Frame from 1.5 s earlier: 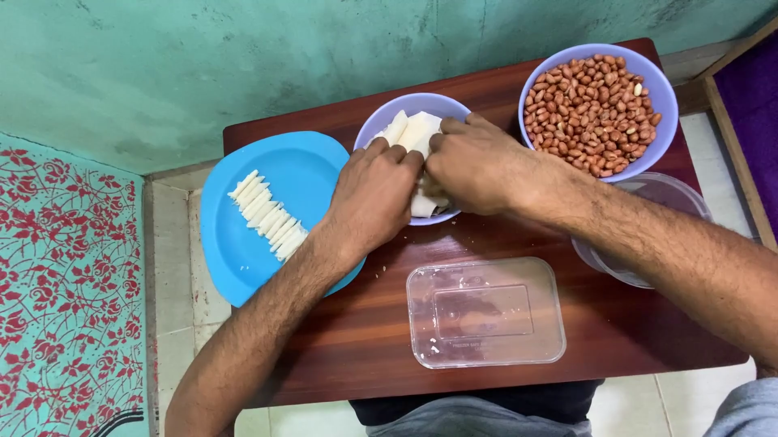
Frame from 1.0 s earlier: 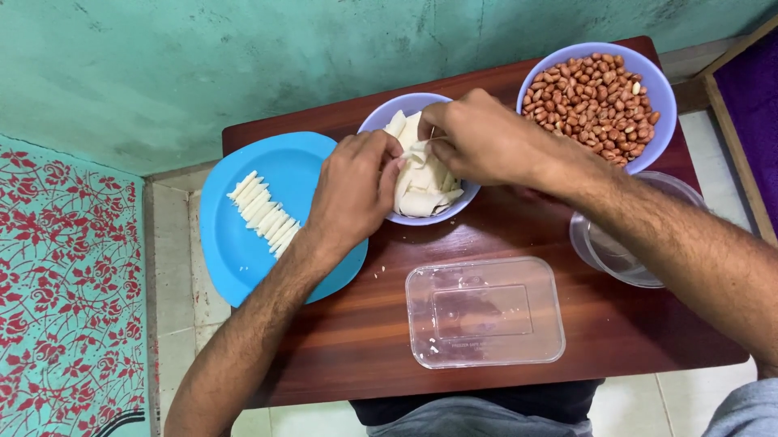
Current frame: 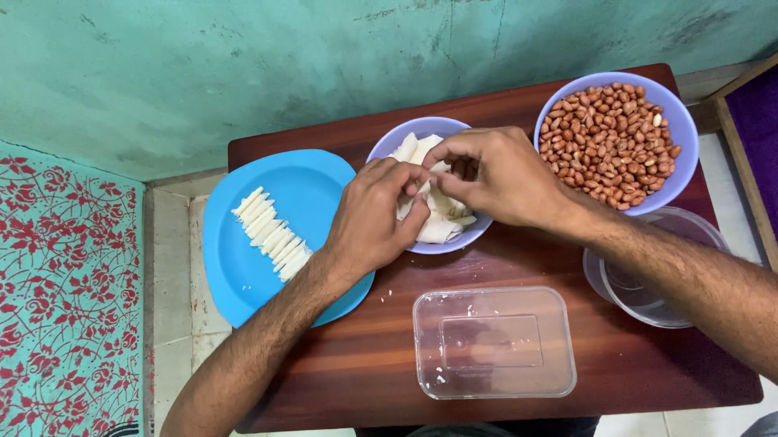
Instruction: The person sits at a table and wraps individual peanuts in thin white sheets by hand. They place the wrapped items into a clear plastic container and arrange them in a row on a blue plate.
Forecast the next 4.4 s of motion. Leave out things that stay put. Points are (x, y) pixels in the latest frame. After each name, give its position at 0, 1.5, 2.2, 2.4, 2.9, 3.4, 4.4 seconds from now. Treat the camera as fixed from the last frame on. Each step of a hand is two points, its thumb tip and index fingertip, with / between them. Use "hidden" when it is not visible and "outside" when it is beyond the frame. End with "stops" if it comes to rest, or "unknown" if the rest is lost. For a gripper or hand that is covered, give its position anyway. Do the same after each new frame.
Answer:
small thin white sheet: (435, 171) (431, 209) (459, 293) (464, 298) (467, 291) (467, 282) (472, 292)
larger thin white sheet: hidden (416, 239) (432, 328) (435, 329) (433, 344) (439, 346) (431, 334)
left hand: (422, 197)/(426, 182) (438, 212)/(431, 206) (460, 301)/(454, 291) (453, 292)/(449, 283) (465, 296)/(469, 292) (467, 301)/(465, 294) (470, 312)/(458, 304)
right hand: (436, 180)/(426, 166) (441, 207)/(446, 211) (471, 299)/(478, 306) (475, 312)/(483, 321) (491, 281)/(479, 268) (479, 298)/(472, 280) (491, 300)/(473, 275)

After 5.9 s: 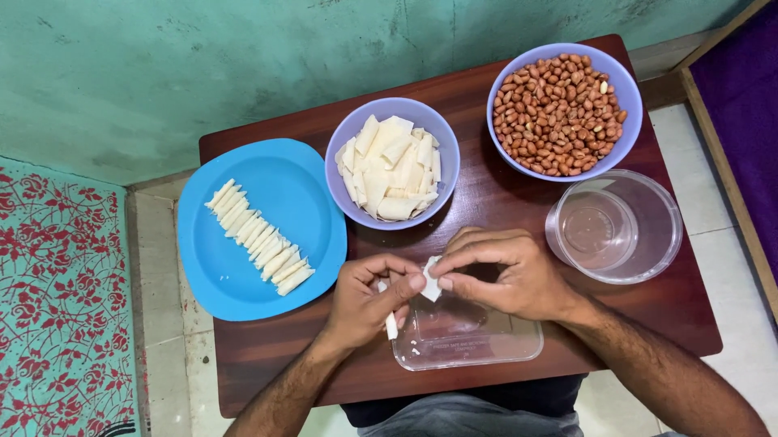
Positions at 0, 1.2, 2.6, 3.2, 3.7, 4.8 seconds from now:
small thin white sheet: (432, 279) (434, 270) (423, 265) (431, 288) hidden (425, 297)
larger thin white sheet: (390, 318) hidden (393, 303) (383, 293) (394, 296) (402, 191)
left hand: (422, 277)/(423, 273) (431, 273)/(424, 253) (424, 271)/(418, 260) (407, 255)/(406, 250) (425, 277)/(408, 251) (399, 201)/(389, 181)
right hand: (439, 282)/(431, 273) (440, 263)/(435, 260) (439, 262)/(432, 259) (441, 286)/(429, 270) (419, 323)/(405, 290) (406, 203)/(396, 186)

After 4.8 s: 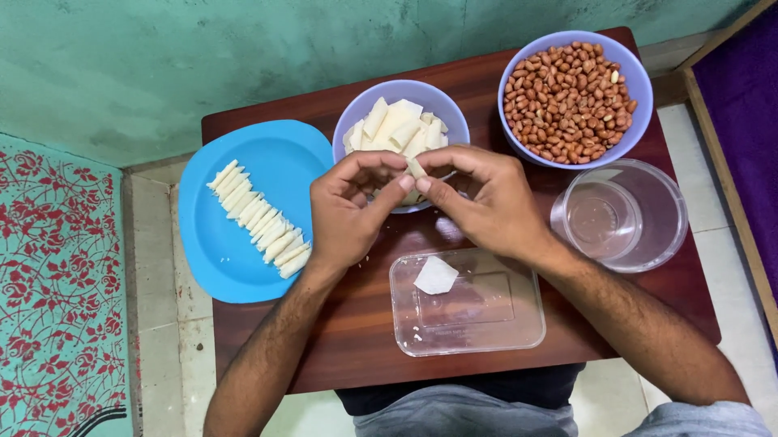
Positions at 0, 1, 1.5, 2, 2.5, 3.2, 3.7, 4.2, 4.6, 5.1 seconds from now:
larger thin white sheet: (416, 170) (449, 270) (451, 258) (437, 256) (439, 254) (434, 262) (441, 271) (432, 257) (437, 260) (447, 261)
left hand: (413, 180)/(402, 160) (446, 281)/(443, 265) (437, 259)/(440, 266) (412, 248)/(413, 256) (426, 255)/(423, 251) (431, 253)/(434, 243) (430, 263)/(434, 252) (439, 265)/(435, 249) (430, 252)/(431, 252) (433, 260)/(431, 261)
right hand: (420, 181)/(411, 164) (450, 270)/(437, 263) (436, 275)/(442, 260) (450, 252)/(458, 244) (450, 249)/(454, 235) (448, 260)/(440, 252) (448, 261)/(443, 259) (454, 259)/(445, 263) (456, 257)/(448, 264) (442, 268)/(432, 250)

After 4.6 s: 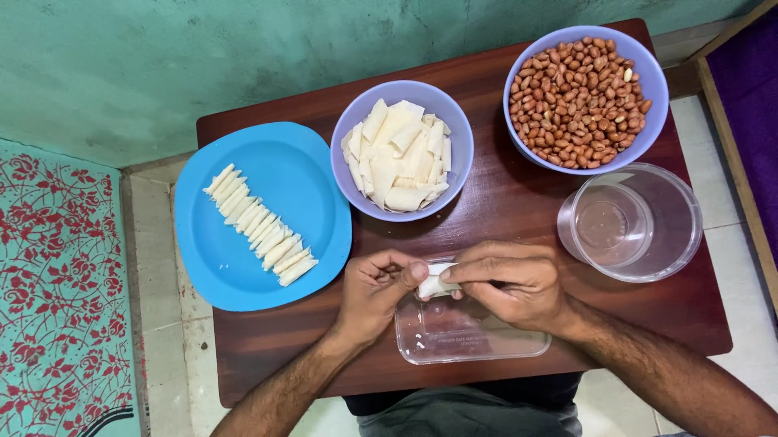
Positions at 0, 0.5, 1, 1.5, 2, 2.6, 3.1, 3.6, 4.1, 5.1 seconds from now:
right hand: (456, 272)/(448, 280) (442, 283)/(432, 264) (443, 285)/(436, 248) (443, 268)/(437, 253) (445, 272)/(439, 266) (442, 278)/(438, 271) (443, 264)/(435, 256) (442, 268)/(431, 256) (442, 273)/(433, 264) (443, 270)/(438, 260)

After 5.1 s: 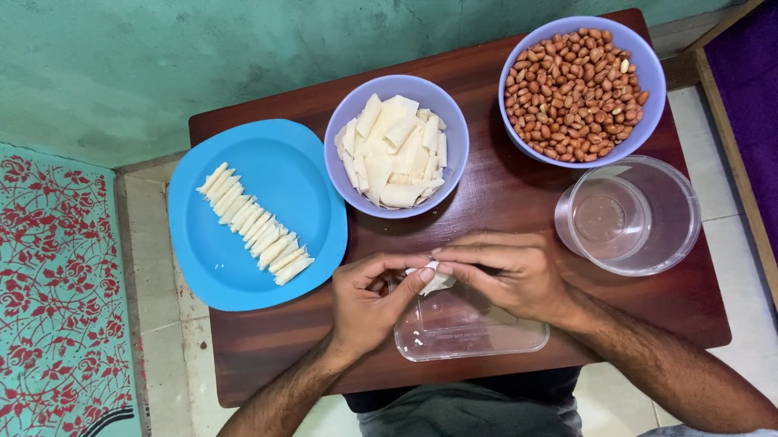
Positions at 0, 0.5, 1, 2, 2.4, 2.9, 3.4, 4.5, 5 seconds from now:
larger thin white sheet: (433, 274) (434, 276) (429, 273) (434, 273) (434, 270) (432, 270) (436, 265) (444, 277) (453, 295)
left hand: (433, 273)/(427, 261) (434, 276)/(429, 261) (439, 274)/(431, 250) (421, 266)/(419, 251) (423, 269)/(420, 259) (428, 274)/(424, 267) (425, 275)/(424, 272) (439, 296)/(440, 292) (445, 303)/(451, 301)
right hand: (442, 266)/(437, 257) (443, 267)/(434, 259) (441, 272)/(434, 268) (449, 267)/(444, 263) (444, 271)/(439, 261) (450, 273)/(438, 272) (452, 261)/(442, 250) (453, 258)/(445, 226) (455, 271)/(428, 241)

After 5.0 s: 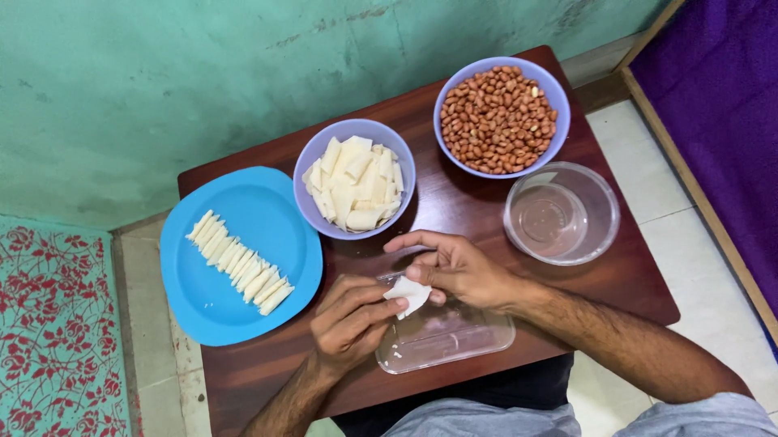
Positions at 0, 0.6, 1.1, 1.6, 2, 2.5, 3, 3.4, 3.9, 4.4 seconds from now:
larger thin white sheet: (407, 295) (415, 281) (470, 130) (512, 94) (504, 71) (524, 99) (510, 86) (497, 94) (493, 95) (480, 85)
left hand: (399, 303)/(403, 299) (386, 277)/(401, 282) (460, 119)/(456, 119) (501, 81)/(500, 79) (494, 61)/(494, 61) (507, 89)/(508, 84) (492, 85)/(490, 78) (480, 87)/(480, 78) (476, 88)/(475, 79) (463, 77)/(461, 68)
right hand: (408, 274)/(385, 253) (491, 205)/(477, 179) (508, 146)/(498, 123) (519, 98)/(509, 98) (524, 97)/(513, 98) (528, 94)/(507, 92) (521, 88)/(499, 84) (519, 147)/(525, 145) (507, 134)/(521, 133) (471, 137)/(466, 129)

